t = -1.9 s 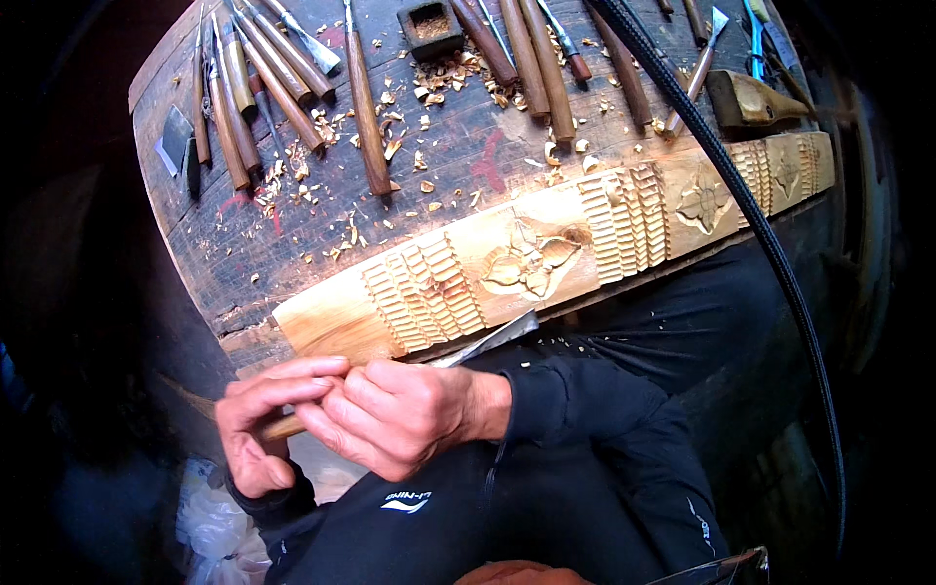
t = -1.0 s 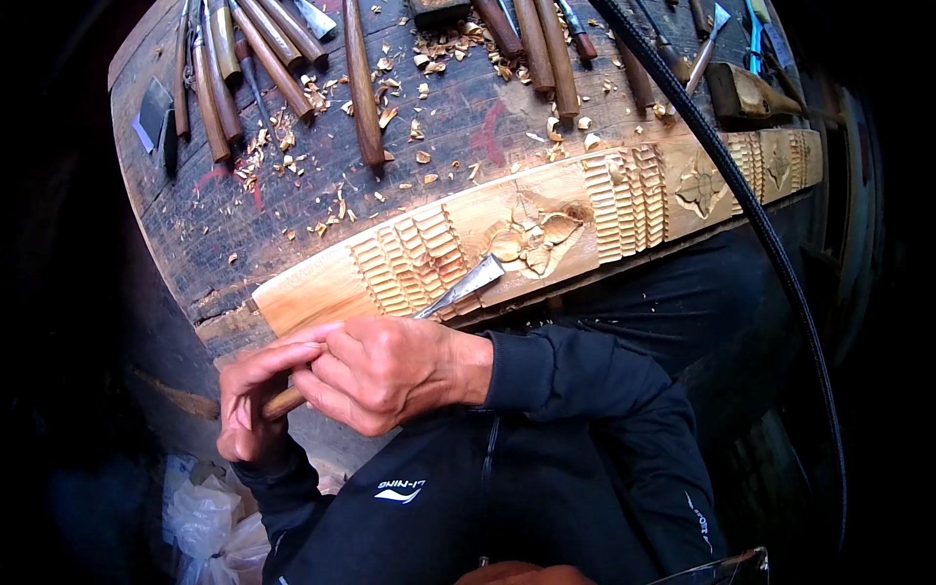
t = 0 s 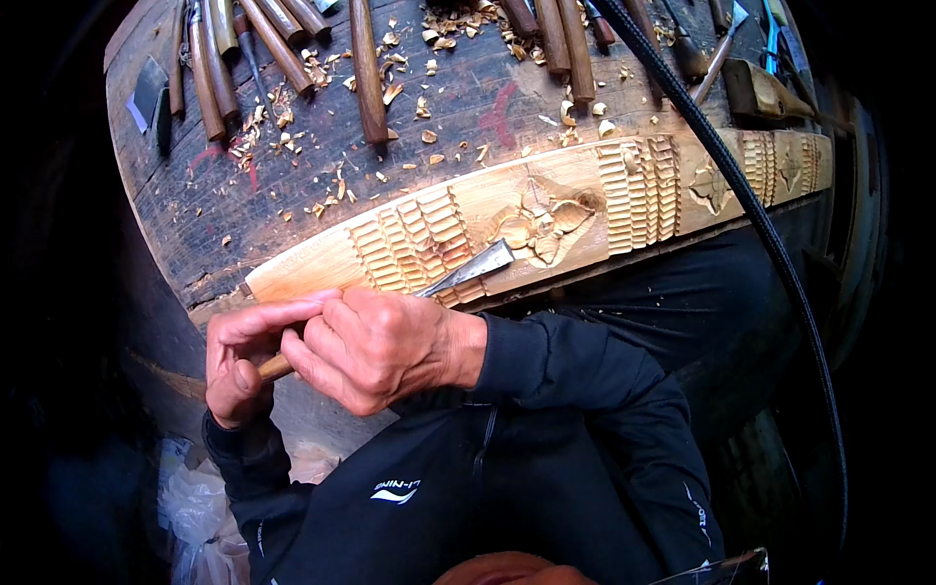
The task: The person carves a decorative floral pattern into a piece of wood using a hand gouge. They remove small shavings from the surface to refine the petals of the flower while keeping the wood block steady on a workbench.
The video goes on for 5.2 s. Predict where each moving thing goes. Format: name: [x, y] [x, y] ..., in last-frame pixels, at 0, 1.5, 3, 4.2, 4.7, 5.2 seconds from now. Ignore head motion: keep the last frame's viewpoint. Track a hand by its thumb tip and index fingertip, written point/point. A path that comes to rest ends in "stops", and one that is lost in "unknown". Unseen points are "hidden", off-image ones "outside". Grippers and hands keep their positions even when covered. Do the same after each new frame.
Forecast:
wooden-handled carving gouge: [383, 314] [403, 305] [390, 330] [402, 316] stops
left hand: [238, 373]/[312, 303] [287, 312]/[314, 302] [249, 411]/[316, 334] [285, 328]/[319, 320] [284, 315]/[321, 318] [283, 309]/[319, 318]
right hand: [322, 356]/[304, 325] [334, 346]/[334, 326] [338, 376]/[316, 351] [343, 361]/[339, 337] [339, 352]/[352, 341] [340, 352]/[349, 335]

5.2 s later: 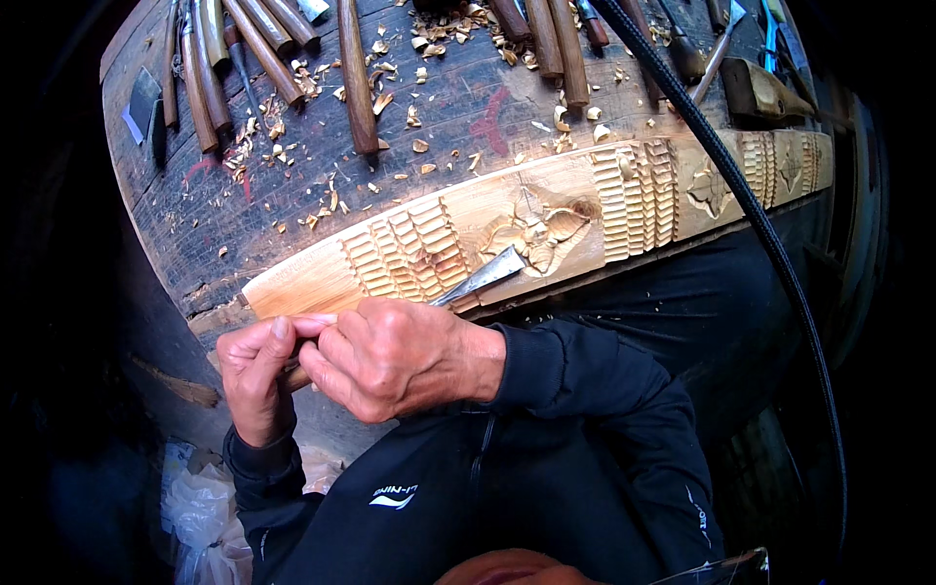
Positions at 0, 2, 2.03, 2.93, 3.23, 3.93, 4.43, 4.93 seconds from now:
wooden-handled carving gouge: [402, 322] [479, 429] [482, 426] [450, 368] [428, 358] [462, 388] [470, 406] [398, 338]
left hand: [279, 319]/[315, 328] [292, 458]/[355, 359] [326, 437]/[362, 355] [391, 389]/[320, 304] [396, 424]/[287, 301] [448, 419]/[417, 331] [457, 492]/[419, 352] [190, 433]/[238, 313]
right hand: [336, 361]/[344, 345] [429, 450]/[411, 440] [436, 447]/[421, 436] [407, 385]/[379, 359] [393, 376]/[357, 339] [412, 408]/[406, 380] [421, 430]/[418, 404] [338, 370]/[304, 346]

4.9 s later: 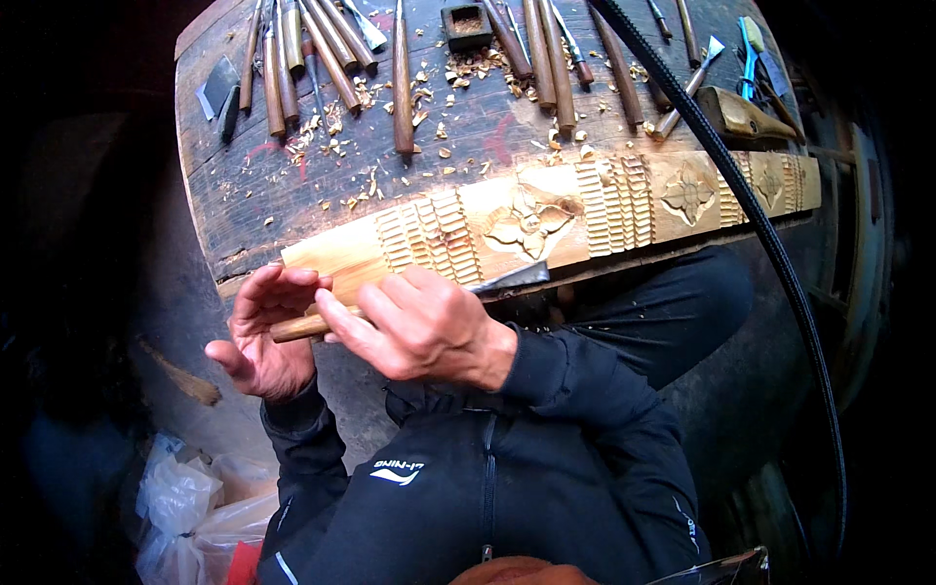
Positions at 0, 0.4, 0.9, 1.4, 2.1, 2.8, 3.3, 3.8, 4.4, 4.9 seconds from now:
wooden-handled carving gouge: [409, 304] [378, 285] [375, 290] [381, 287] [379, 287] [394, 278] [382, 284] [392, 279] stops
left hand: [201, 361]/[274, 267] [211, 337]/[253, 280] [210, 355]/[242, 284] [220, 314]/[264, 297] [216, 343]/[243, 296] [227, 324]/[260, 290] [224, 335]/[250, 299] [236, 301]/[267, 288] [238, 295]/[272, 281] [239, 289]/[267, 285]
right hand: [352, 329]/[329, 296] [330, 311]/[308, 287] [324, 318]/[304, 289] [326, 308]/[301, 274] [324, 313]/[307, 279] [332, 305]/[319, 274] [322, 309]/[306, 276] [327, 302]/[309, 270] [326, 291]/[318, 270] [328, 287]/[313, 260]

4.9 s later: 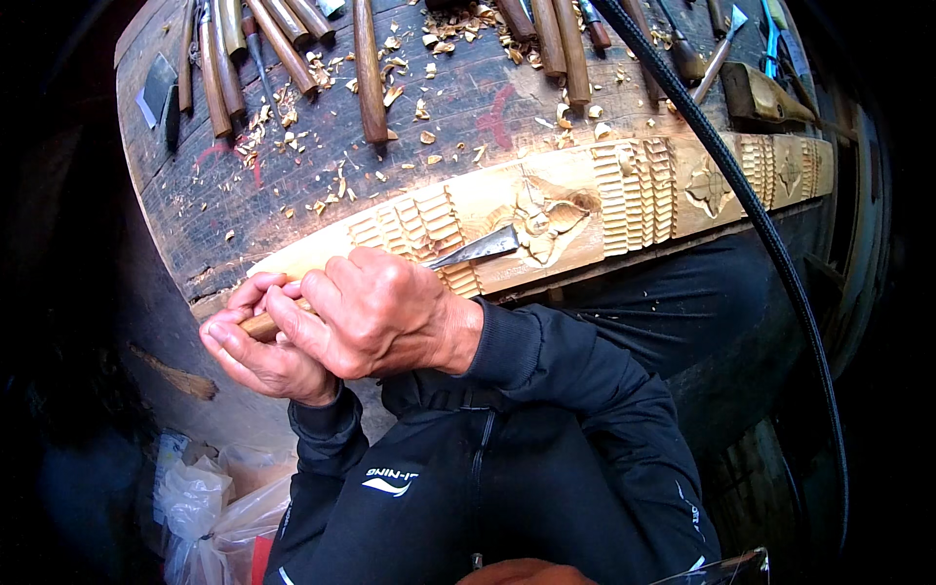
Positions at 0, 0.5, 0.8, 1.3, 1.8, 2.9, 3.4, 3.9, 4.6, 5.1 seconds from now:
wooden-handled carving gouge: [377, 284] [381, 279] [384, 276] [362, 296] [356, 267] [365, 314] [383, 317] [368, 312] [378, 304] [380, 301]
left hand: [208, 328]/[240, 310] [206, 322]/[238, 304] [203, 312]/[238, 294] [199, 393]/[202, 316] [191, 341]/[201, 285] [201, 409]/[197, 298] [211, 439]/[208, 329] [215, 418]/[216, 342] [211, 383]/[243, 347] [210, 367]/[250, 342]
right hand: [305, 311]/[283, 285] [306, 312]/[284, 273] [310, 307]/[284, 266] [296, 333]/[265, 296] [296, 299]/[276, 265] [307, 336]/[280, 294] [322, 354]/[311, 323] [309, 353]/[313, 331] [315, 341]/[320, 321] [319, 338]/[315, 312]

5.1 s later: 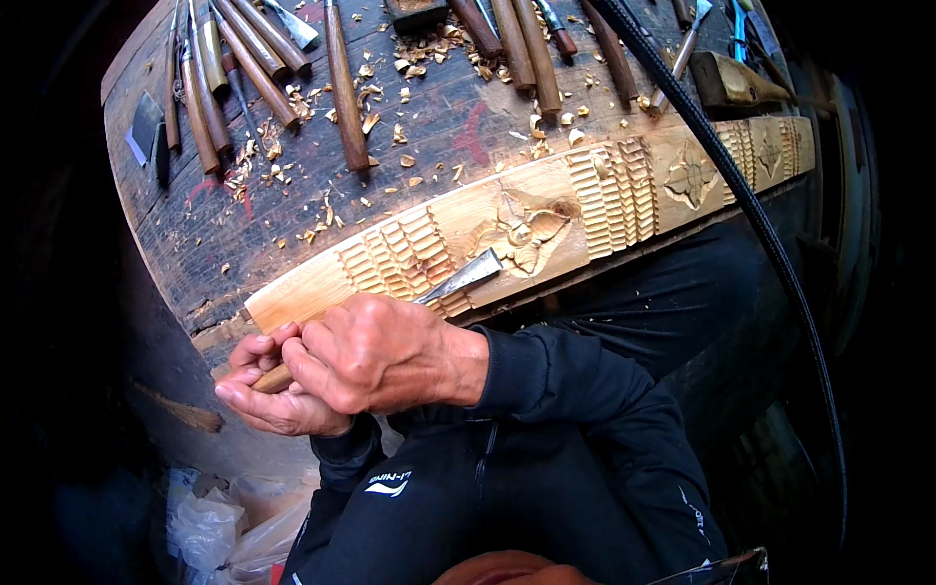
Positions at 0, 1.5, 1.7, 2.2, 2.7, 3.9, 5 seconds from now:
wooden-handled carving gouge: [376, 323] [386, 316] [389, 316] [451, 401] [711, 133] [499, 73] [504, 95]
left hand: [216, 396]/[253, 371] [220, 377]/[265, 360] [222, 378]/[265, 360] [334, 504]/[306, 390] [423, 332]/[420, 326] [511, 86]/[537, 116] [506, 87]/[529, 134]
right hand: [319, 362]/[314, 337] [328, 353]/[308, 317] [331, 353]/[311, 317] [387, 438]/[385, 396] [716, 85]/[653, 70] outside outside

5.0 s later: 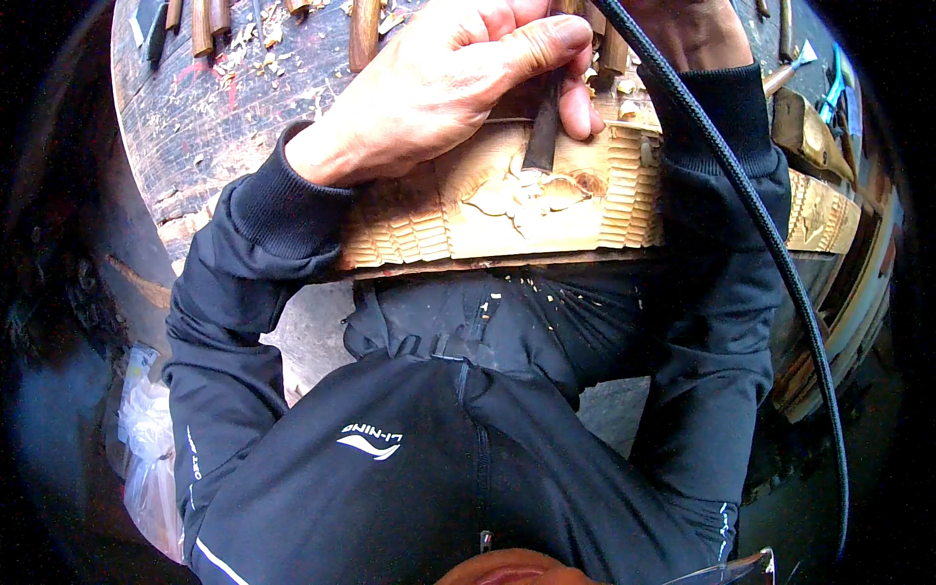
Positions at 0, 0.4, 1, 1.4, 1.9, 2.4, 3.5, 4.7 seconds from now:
wooden-handled carving gouge: [563, 32] [563, 28] [550, 25] [556, 18] [555, 17] [535, 21] [549, 0] [543, 332]
left hand: [569, 24]/[579, 85] [572, 29]/[576, 96] [563, 29]/[579, 87] [574, 39]/[583, 81] outside/[605, 20] [550, 11]/[591, 22] outside/[584, 21] [535, 381]/[539, 354]

